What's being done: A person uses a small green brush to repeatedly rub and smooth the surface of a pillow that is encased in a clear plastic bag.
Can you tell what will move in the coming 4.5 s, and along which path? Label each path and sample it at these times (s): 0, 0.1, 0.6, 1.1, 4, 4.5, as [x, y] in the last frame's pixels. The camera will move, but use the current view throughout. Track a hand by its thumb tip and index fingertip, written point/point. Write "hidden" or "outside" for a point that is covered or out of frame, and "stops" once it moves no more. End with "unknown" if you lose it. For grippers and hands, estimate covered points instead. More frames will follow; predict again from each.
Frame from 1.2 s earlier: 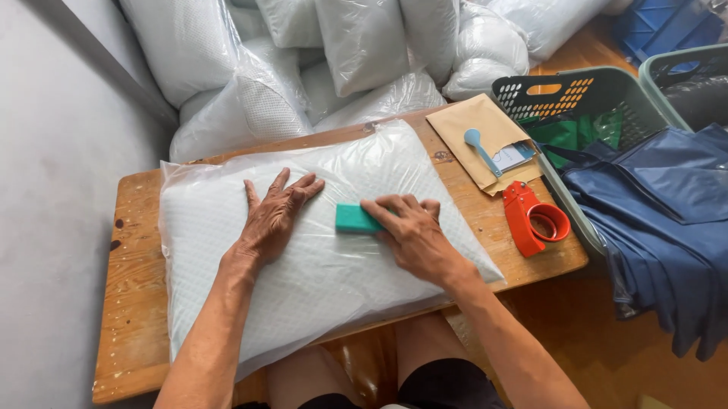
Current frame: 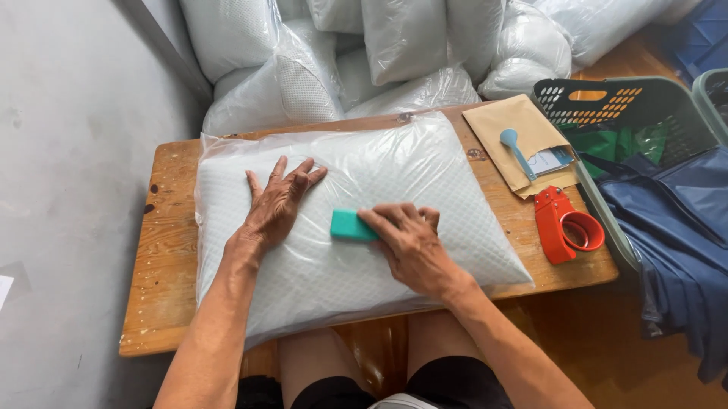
small green brush: [355, 225] [357, 264] [392, 288] [379, 151] [319, 287] [311, 320]
white pillow in clear plastic bag: [353, 225] [352, 228] [350, 228] [373, 222] [348, 204] [348, 204]
left hand: [305, 170]/[329, 167] [305, 171]/[330, 168] [251, 192]/[260, 161] [260, 251]/[233, 218] [312, 304]/[309, 283] [328, 329]/[311, 306]
right hand: [373, 239]/[359, 213] [377, 272]/[359, 248] [414, 300]/[402, 280] [395, 165]/[390, 135] [410, 330]/[410, 308] [314, 317]/[300, 312]

